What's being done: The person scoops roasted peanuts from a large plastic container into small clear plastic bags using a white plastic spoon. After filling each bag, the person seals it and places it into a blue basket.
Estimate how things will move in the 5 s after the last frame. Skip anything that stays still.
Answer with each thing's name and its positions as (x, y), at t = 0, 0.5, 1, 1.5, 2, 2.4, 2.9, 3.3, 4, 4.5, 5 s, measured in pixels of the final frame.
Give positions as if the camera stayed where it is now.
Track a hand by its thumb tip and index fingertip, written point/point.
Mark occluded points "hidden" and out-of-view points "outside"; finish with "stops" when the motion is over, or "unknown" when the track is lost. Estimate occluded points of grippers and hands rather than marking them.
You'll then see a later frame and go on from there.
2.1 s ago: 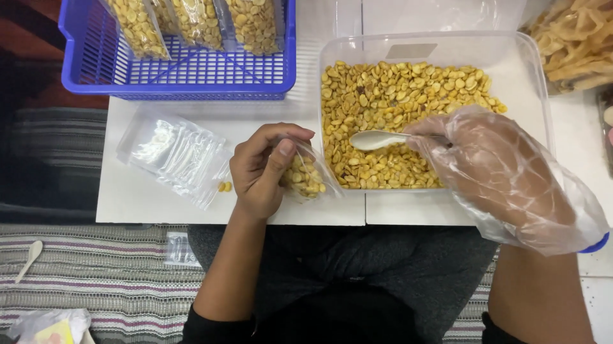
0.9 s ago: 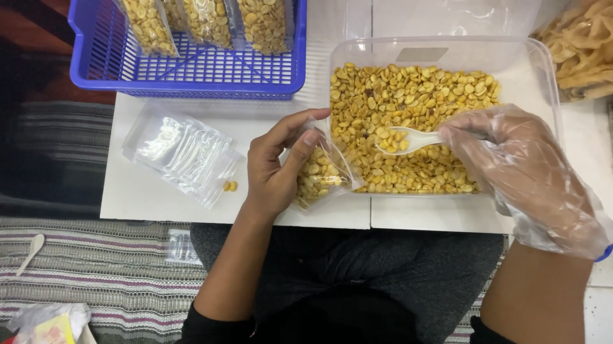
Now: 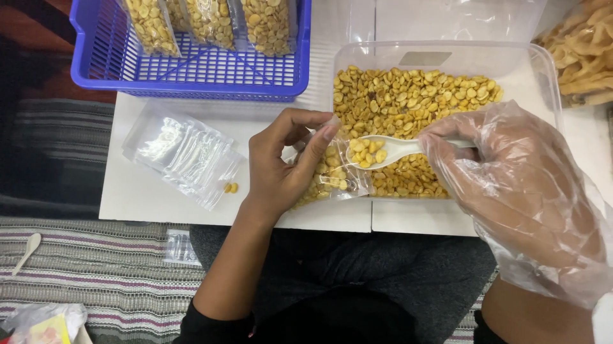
white plastic spoon: (393, 149) (383, 152) (382, 150) (372, 140) (370, 152) (415, 146) (382, 164) (410, 148) (404, 143) (396, 162) hidden
small clear bag of peanuts: (329, 172) (316, 177) (323, 168) (320, 158) (317, 160) (319, 153) (319, 154) (322, 155) (327, 158) (324, 152) (330, 164)
left hand: (330, 131)/(330, 125) (349, 234)/(342, 122) (361, 210)/(347, 111) (361, 188)/(330, 93) (361, 193)/(330, 98) (361, 179)/(323, 91) (360, 182)/(324, 95) (363, 183)/(331, 96) (366, 190)/(337, 102) (372, 177)/(322, 94) (374, 185)/(316, 93)
right hand: (432, 139)/(427, 144) (426, 141)/(413, 144) (464, 156)/(453, 155) (434, 158)/(429, 151) (486, 192)/(479, 167) (468, 198)/(466, 162) (403, 172)/(406, 159) (438, 160)/(467, 142) (434, 142)/(433, 135) (410, 136)/(412, 119) (360, 170)/(358, 139)

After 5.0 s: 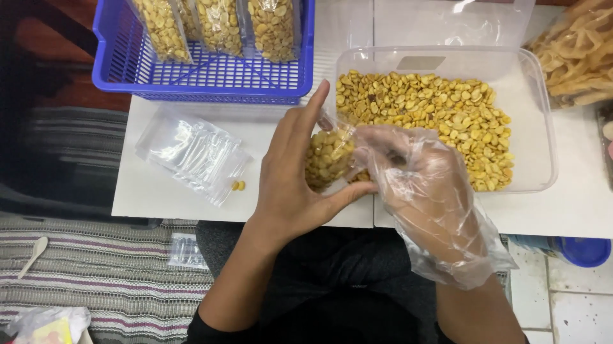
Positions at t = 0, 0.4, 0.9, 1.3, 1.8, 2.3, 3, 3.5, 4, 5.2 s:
small clear bag of peanuts: (330, 156) (327, 182) (332, 190) (327, 194) (332, 201) (316, 215) (325, 221) (331, 210) (330, 197) (332, 204)
left hand: (373, 175)/(318, 89) (329, 163)/(306, 95) (323, 153)/(326, 159) (328, 157)/(329, 165) (332, 173)/(330, 182) (326, 177)/(318, 188) (329, 182)/(330, 188) (336, 158)/(329, 173) (338, 151)/(334, 162) (336, 161)/(325, 182)
right hand: (359, 161)/(357, 132) (357, 148)/(349, 141) (364, 150)/(366, 144) (349, 165)/(346, 158) (363, 172)/(361, 165) (342, 181)/(339, 176) (342, 184)/(339, 180) (358, 165)/(355, 170) (348, 169)/(356, 173) (359, 169)/(357, 159)

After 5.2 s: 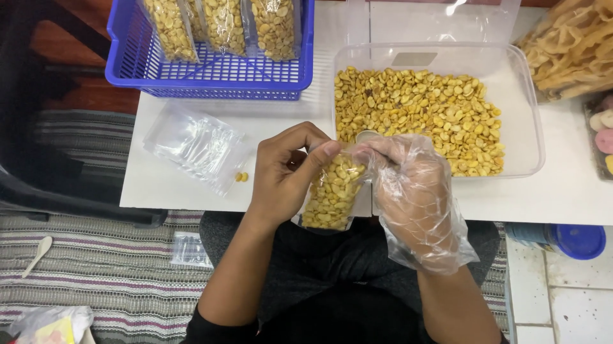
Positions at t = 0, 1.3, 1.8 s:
small clear bag of peanuts: (333, 187) (334, 159) (329, 158)
left hand: (337, 146)/(327, 166) (338, 160)/(313, 173) (341, 165)/(329, 164)
right hand: (358, 155)/(356, 146) (341, 153)/(339, 117) (341, 153)/(337, 122)

